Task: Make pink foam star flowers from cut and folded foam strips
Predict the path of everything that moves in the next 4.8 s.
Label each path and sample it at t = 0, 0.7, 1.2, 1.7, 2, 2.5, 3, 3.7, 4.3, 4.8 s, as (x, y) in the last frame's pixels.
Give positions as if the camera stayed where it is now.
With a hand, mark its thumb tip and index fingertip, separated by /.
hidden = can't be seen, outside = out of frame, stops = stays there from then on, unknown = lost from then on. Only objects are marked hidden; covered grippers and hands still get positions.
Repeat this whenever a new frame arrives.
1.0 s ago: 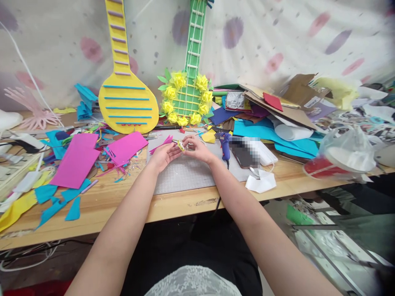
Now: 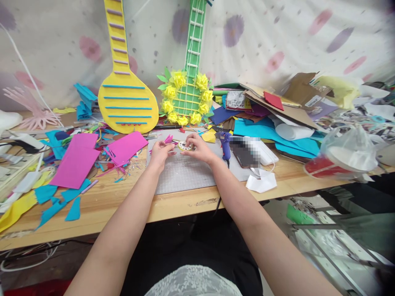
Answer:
folded pink foam bundle: (165, 142) (165, 142) (165, 142) (165, 143) (166, 138) (170, 136) (165, 141) stops
small spool of gold wire: (183, 147) (177, 143) (177, 143) hidden hidden hidden hidden hidden hidden hidden
left hand: (175, 144)/(165, 143) (172, 140)/(163, 134) (150, 135)/(147, 130) (164, 148)/(162, 138) (161, 143)/(162, 133) (164, 144)/(168, 135) (166, 138)/(164, 137) (170, 142)/(163, 139) stops
right hand: (180, 154)/(187, 149) (173, 144)/(174, 142) (173, 143)/(175, 144) (167, 145)/(169, 145) (167, 141)/(168, 141) (168, 140)/(169, 141) (167, 138)/(170, 139) (170, 144)/(173, 146) stops

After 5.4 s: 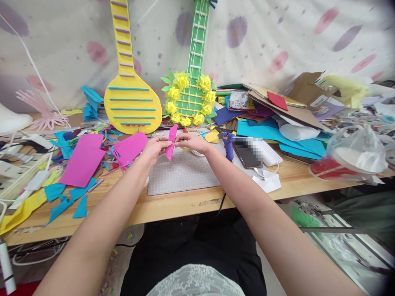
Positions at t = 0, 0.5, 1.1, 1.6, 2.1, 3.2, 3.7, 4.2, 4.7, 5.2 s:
left hand: (173, 143)/(168, 140) (173, 143)/(169, 139) (174, 143)/(167, 140) (170, 143)/(161, 141) (171, 144)/(170, 144) (172, 140)/(172, 141) (173, 139)/(172, 142) (169, 141)/(171, 145) (174, 140)/(174, 146) (172, 138)/(175, 145)

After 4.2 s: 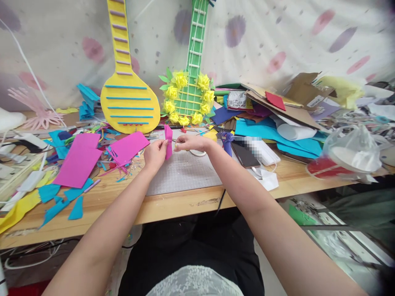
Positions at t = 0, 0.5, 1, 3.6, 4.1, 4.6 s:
silver scissors: (194, 151) (194, 151) (194, 151) (190, 143) stops
right hand: (173, 151)/(179, 150) (178, 148)/(181, 150) (176, 148)/(176, 151) (186, 152)/(193, 143) (186, 151)/(194, 142) (187, 153)/(195, 146)

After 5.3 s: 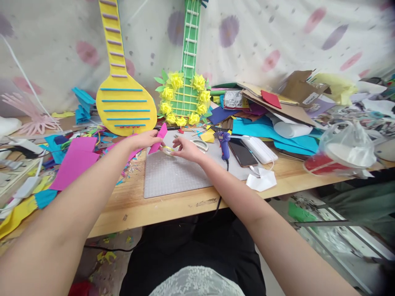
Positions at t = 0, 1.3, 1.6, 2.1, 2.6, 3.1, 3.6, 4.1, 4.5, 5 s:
folded pink foam bundle: (159, 139) (160, 138) (166, 144) stops
small spool of gold wire: (168, 150) (174, 148) stops
left hand: (165, 143)/(164, 142) (160, 143)/(158, 142) (162, 145)/(158, 135) (174, 150)/(172, 146) (174, 150)/(171, 147) (175, 150)/(172, 148) (175, 150)/(172, 150) (175, 145)/(174, 145) (173, 144)/(173, 145) (177, 151)/(174, 145)
right hand: (171, 153)/(173, 145) (170, 153)/(177, 153) (170, 152)/(178, 152) (175, 152)/(179, 153) (174, 152)/(178, 153) (174, 152)/(178, 154) (174, 153)/(178, 154) (173, 152)/(176, 154) (172, 152)/(176, 150) (177, 148)/(180, 147)

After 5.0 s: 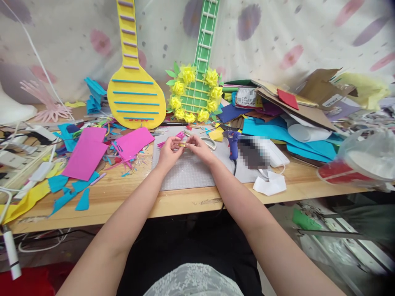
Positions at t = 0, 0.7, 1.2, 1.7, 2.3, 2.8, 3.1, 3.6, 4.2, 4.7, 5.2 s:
small spool of gold wire: (184, 142) (182, 144) (181, 142) (181, 142) (180, 142) (180, 142) (179, 142) (179, 138) (177, 141) (180, 139) (206, 123)
left hand: (184, 147)/(181, 141) (180, 144)/(180, 139) (179, 142)/(180, 141) (177, 142)/(178, 140) (176, 142)/(178, 140) (176, 142)/(178, 140) (176, 142)/(177, 140) (175, 141)/(174, 135) (172, 138)/(173, 139) (176, 143)/(180, 138) (159, 139)/(157, 127)
right hand: (184, 144)/(187, 143) (184, 145)/(186, 144) (183, 142)/(186, 143) (183, 143)/(185, 143) (182, 143)/(186, 143) (182, 143)/(186, 143) (179, 142)/(186, 144) (177, 143)/(182, 143) (175, 144)/(179, 145) (180, 140)/(183, 142) (200, 126)/(201, 122)

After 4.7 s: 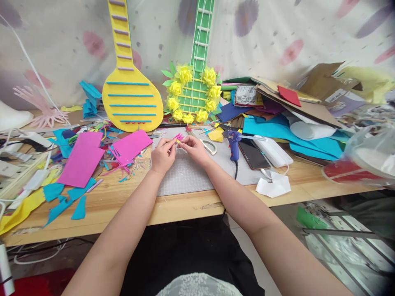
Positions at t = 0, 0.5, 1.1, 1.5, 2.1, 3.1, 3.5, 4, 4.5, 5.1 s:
folded pink foam bundle: (176, 139) (168, 144) (163, 138) (167, 141) (171, 141) (172, 142) (173, 139) (172, 141) (172, 146) (173, 146)
small spool of gold wire: (178, 142) (205, 123) (225, 120) stops
left hand: (174, 146)/(179, 140) (157, 142)/(155, 129) (165, 138)/(163, 139) (172, 143)/(169, 142) (174, 142)/(170, 141) (174, 141)/(171, 142) (173, 149)/(171, 135) (172, 149)/(171, 137) (175, 149)/(174, 139) (172, 145)/(170, 138)
right hand: (178, 143)/(182, 145) (199, 127)/(200, 123) (179, 138)/(181, 133) (171, 145)/(174, 139) (173, 144)/(174, 145) (171, 143)/(173, 146) (180, 141)/(175, 128) (175, 145)/(173, 142) (175, 144)/(175, 144) (178, 142)/(177, 141)

